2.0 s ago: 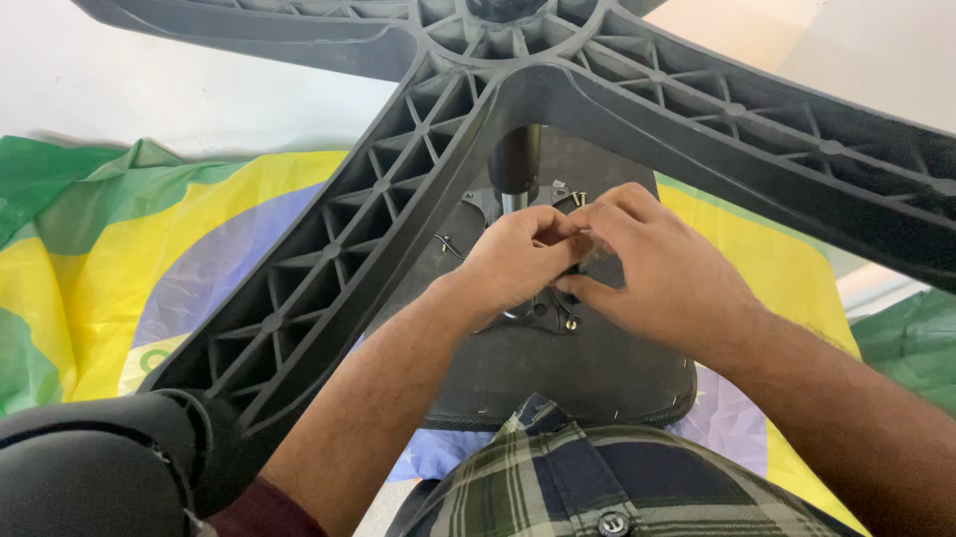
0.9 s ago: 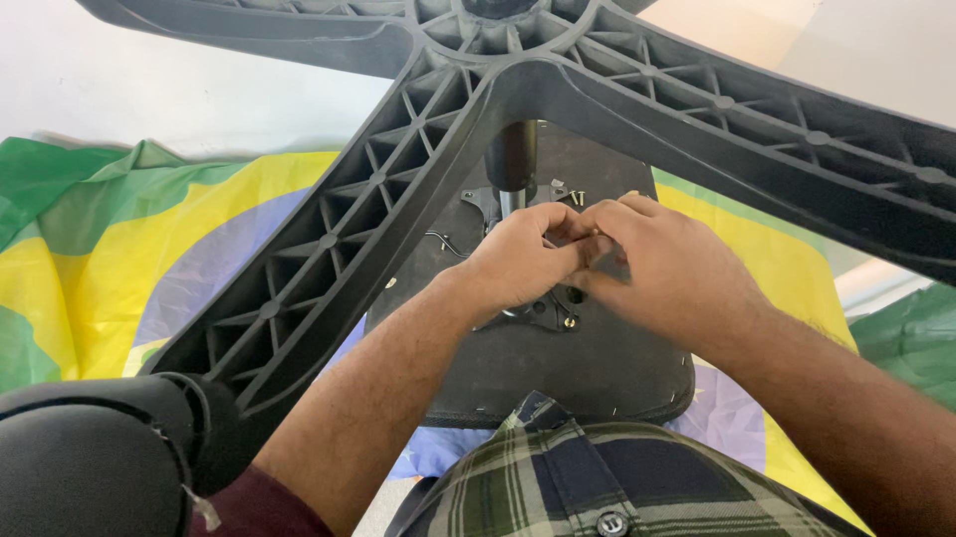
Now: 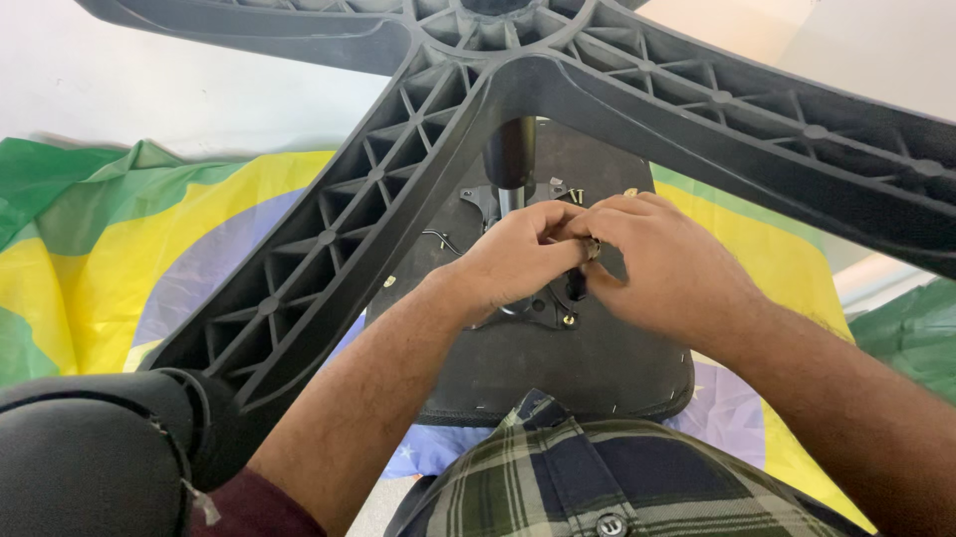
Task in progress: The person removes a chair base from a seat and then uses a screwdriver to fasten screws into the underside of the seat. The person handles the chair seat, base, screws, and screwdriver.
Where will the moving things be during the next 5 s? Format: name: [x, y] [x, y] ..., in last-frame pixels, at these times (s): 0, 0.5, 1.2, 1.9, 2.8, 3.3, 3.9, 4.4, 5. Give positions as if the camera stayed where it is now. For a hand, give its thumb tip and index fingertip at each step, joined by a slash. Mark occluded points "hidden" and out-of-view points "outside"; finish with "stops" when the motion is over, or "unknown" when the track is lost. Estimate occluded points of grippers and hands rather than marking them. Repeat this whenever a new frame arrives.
left hand: [589, 249]/[596, 237] [601, 243]/[596, 222] [609, 253]/[598, 243] [608, 254]/[593, 246] [598, 254]/[597, 232] [601, 255]/[604, 234] [605, 248]/[600, 235] [596, 254]/[591, 228] [601, 257]/[594, 236]
right hand: [589, 273]/[575, 235] [593, 272]/[576, 234] [585, 282]/[582, 235] [596, 274]/[598, 236] [601, 273]/[584, 237] [597, 294]/[580, 243] [595, 285]/[580, 235] [594, 289]/[570, 237] [580, 288]/[569, 242]

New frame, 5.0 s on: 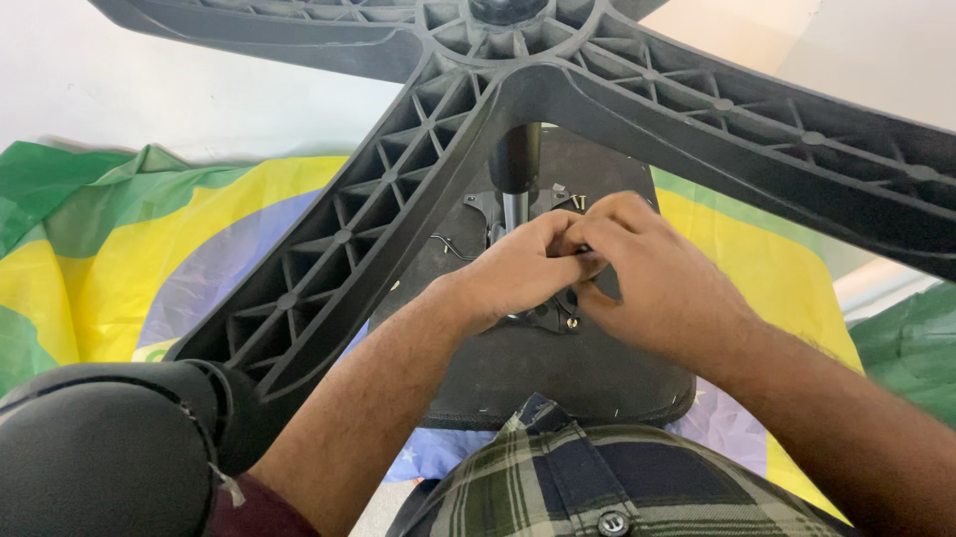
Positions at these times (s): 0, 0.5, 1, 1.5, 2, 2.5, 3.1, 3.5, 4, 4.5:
black-handled screwdriver: [575, 291] [581, 289] [587, 277] [556, 239] [503, 272] [499, 278] [516, 314] [527, 322] [446, 281] [422, 307]
brass screw: [572, 322] [572, 322] [572, 322] [572, 322] hidden hidden [536, 310] [543, 314] [465, 274] hidden
left hand: [603, 260]/[596, 239] [599, 258]/[593, 228] [582, 293]/[597, 248] [572, 242]/[547, 214] [525, 263]/[505, 257] [522, 272]/[505, 262] [539, 330]/[526, 313] [553, 335]/[531, 338] [467, 284]/[454, 284] [444, 299]/[414, 276]
right hand: [582, 290]/[572, 245] [591, 287]/[572, 241] [602, 288]/[575, 258] [614, 288]/[607, 251] [552, 338]/[568, 315] [583, 332]/[576, 328] [555, 326]/[554, 320] [549, 317]/[548, 318] [548, 321]/[553, 326] [548, 323]/[554, 326]

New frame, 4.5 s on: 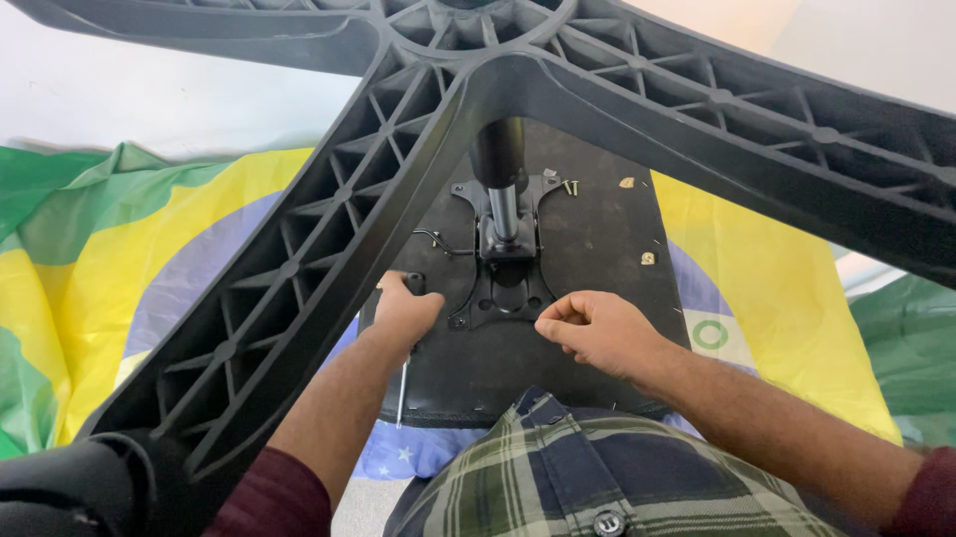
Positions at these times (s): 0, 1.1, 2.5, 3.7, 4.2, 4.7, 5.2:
black wheeled chair base with gas cylinder and mounting plate: [496, 119] [496, 119] [509, 137] [485, 106] [444, 81] [323, 58] outside
black-handled screwdriver: [411, 313] [434, 336] stops
left hand: [435, 302]/[405, 278] [426, 301]/[413, 278] [454, 241]/[461, 243] [352, 176]/[369, 159] [437, 108]/[368, 51] outside [165, 104]/[113, 78]
right hand: [540, 328]/[547, 329] [543, 313]/[550, 307] [512, 186]/[522, 170] [510, 128]/[520, 109] [463, 94]/[460, 66] [377, 116]/[380, 97] [612, 272]/[617, 256]

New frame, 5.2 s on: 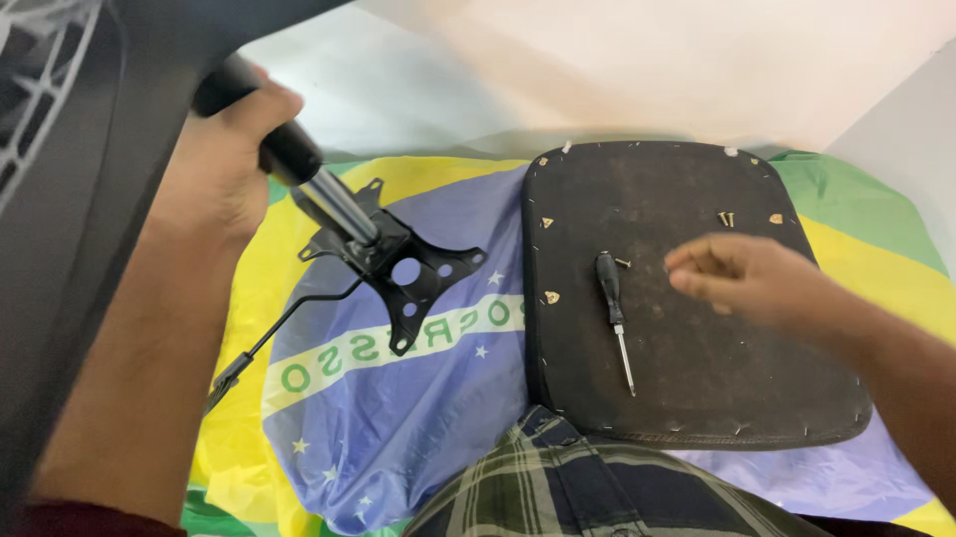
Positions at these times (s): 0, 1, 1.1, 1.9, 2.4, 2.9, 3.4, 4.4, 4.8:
black wheeled chair base with gas cylinder and mounting plate: [221, 87] [244, 209] [236, 213] [207, 200] stops
black chair seat: [680, 291] [680, 291] [680, 291] [680, 291] [680, 291] [680, 291] [680, 291] [680, 291] [619, 306]
black-handled screwdriver: [614, 313] [614, 313] [614, 313] [614, 313] [533, 373] [501, 399] [505, 378] [511, 343] [511, 343]
brass screw: [623, 263] [623, 263] [623, 263] [623, 263] [623, 263] [555, 292] [569, 299] [594, 310] [594, 310]
left hand: [287, 104]/[249, 80] [246, 212]/[235, 211] [251, 227]/[239, 227] [491, 346]/[490, 340] [529, 305]/[532, 270] [539, 301]/[530, 291] [556, 339]/[561, 311] [443, 320]/[421, 293] [453, 318]/[425, 312]
right hand: [668, 281]/[670, 268] [675, 365]/[674, 358] [673, 369]/[675, 362] [666, 336]/[673, 330] [663, 259]/[668, 219] [660, 279]/[651, 261] [618, 332]/[607, 313] [703, 347]/[739, 309] [712, 333]/[755, 320]

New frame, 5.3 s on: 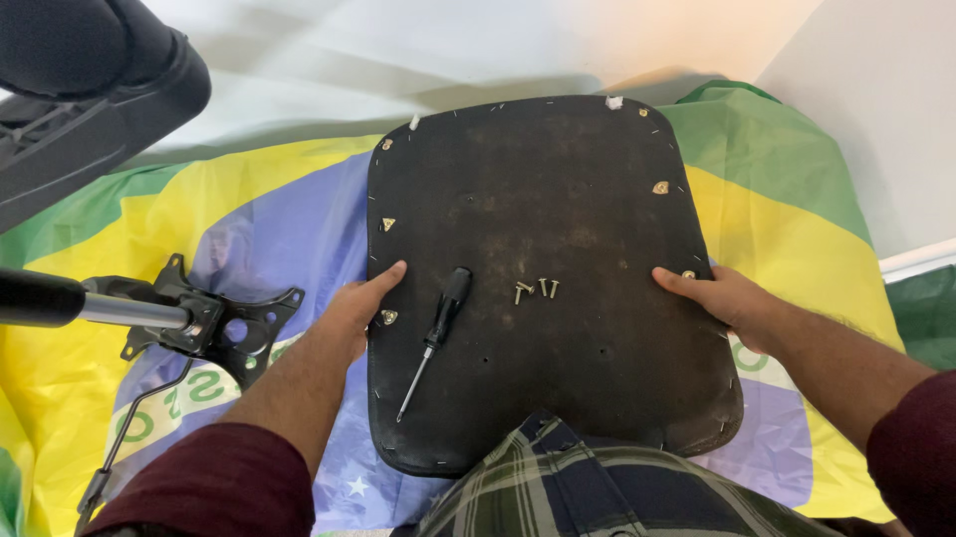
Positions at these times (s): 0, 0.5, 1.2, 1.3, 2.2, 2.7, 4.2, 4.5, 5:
black chair seat: [542, 276] [557, 251] [584, 210] [584, 216] [571, 249] [566, 251] [551, 241] stops
left hand: [401, 267]/[399, 286] [419, 256]/[404, 266] [497, 338]/[470, 334] [517, 360]/[488, 348] [547, 394]/[515, 394] [544, 403]/[534, 422] [477, 335]/[470, 315] [395, 284]/[357, 259] [393, 261]/[390, 275]
right hand: [658, 276]/[672, 283] [676, 247]/[677, 252] [651, 138]/[654, 126] [644, 135]/[647, 122] [590, 165]/[592, 119] [603, 331]/[602, 295] [654, 276]/[664, 249] [702, 284]/[729, 279] [690, 274]/[705, 289]

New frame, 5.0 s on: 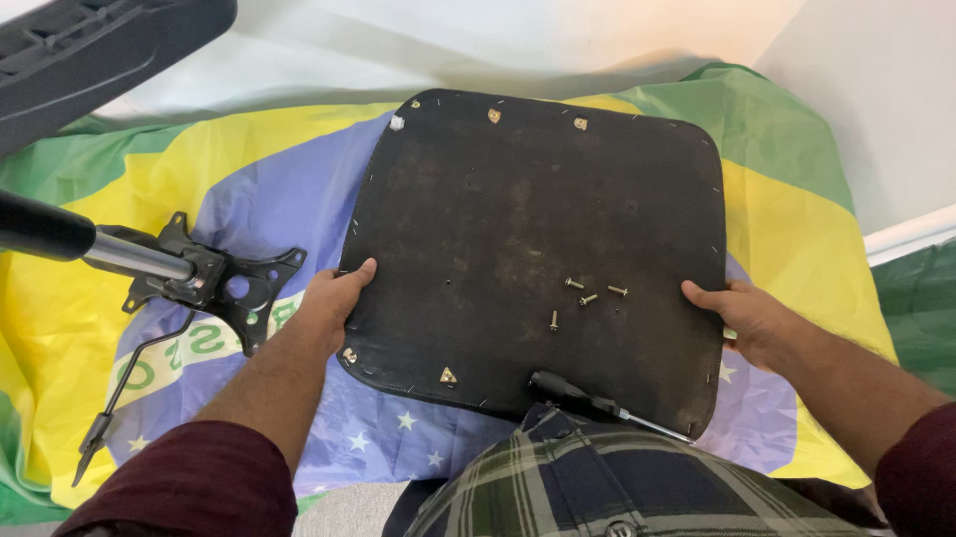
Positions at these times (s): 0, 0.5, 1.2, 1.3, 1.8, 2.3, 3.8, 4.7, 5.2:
black-handled screwdriver: [597, 403] [597, 403] [572, 380] [569, 377] [620, 324] [666, 305] [684, 316] [665, 326] [654, 323]
left hand: [372, 260]/[370, 272] [379, 287]/[367, 291] [480, 366]/[477, 347] [496, 383]/[496, 363] [528, 402]/[562, 364] [556, 383]/[606, 339] [555, 368]/[609, 338] stops
right hand: [685, 284]/[698, 296] [697, 261]/[699, 271] [555, 379]/[544, 330] [563, 391]/[545, 338] [620, 290]/[632, 245] [685, 291]/[705, 247] [698, 321]/[711, 269] [666, 347]/[652, 292] [637, 332]/[645, 300]

